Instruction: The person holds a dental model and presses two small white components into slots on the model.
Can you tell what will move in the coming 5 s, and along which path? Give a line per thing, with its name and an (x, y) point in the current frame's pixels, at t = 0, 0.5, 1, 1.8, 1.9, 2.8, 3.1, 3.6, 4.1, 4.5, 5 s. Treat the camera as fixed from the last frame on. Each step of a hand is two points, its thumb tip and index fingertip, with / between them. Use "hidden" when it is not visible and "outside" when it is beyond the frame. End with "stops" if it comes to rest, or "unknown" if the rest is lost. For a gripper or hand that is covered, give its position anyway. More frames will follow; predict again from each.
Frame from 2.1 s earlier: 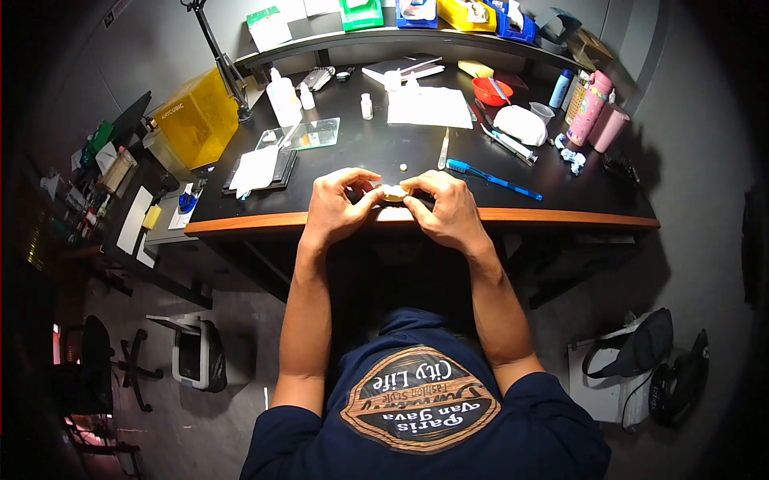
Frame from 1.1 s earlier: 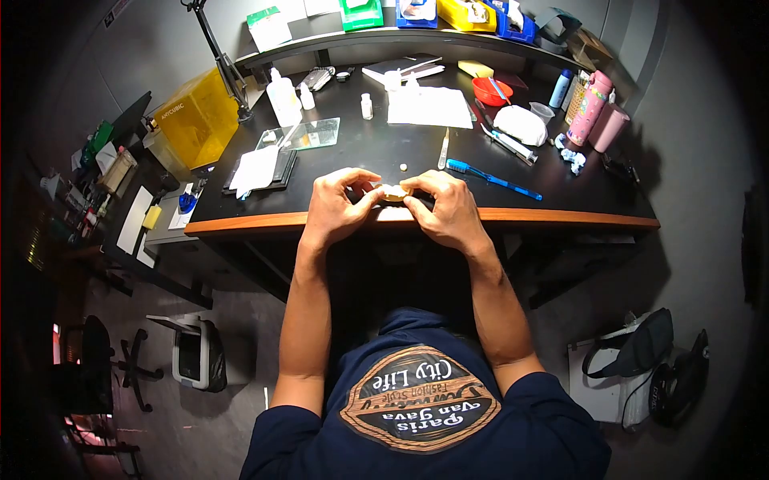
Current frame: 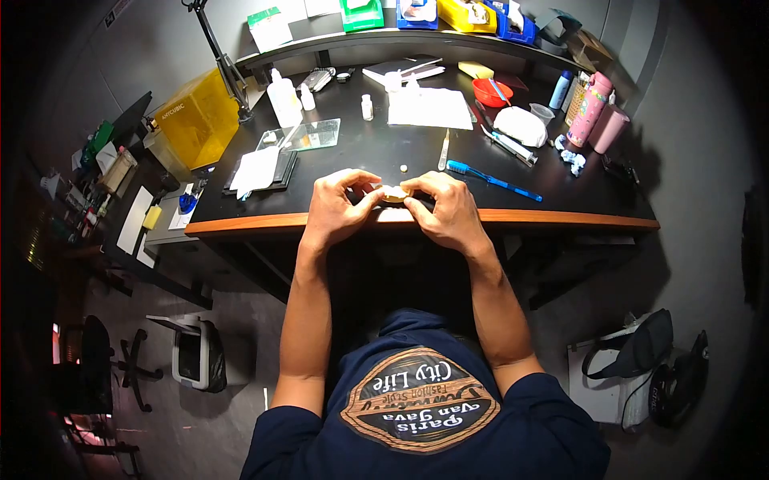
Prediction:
right hand: (409, 200)/(408, 187) (408, 199)/(409, 188) (408, 200)/(409, 188) (409, 199)/(408, 186) (409, 199)/(408, 186) (414, 183)/(412, 158) (409, 177)/(410, 169) (391, 184)/(380, 166) (401, 185)/(393, 176) (405, 180)/(403, 176) (411, 181)/(414, 176)

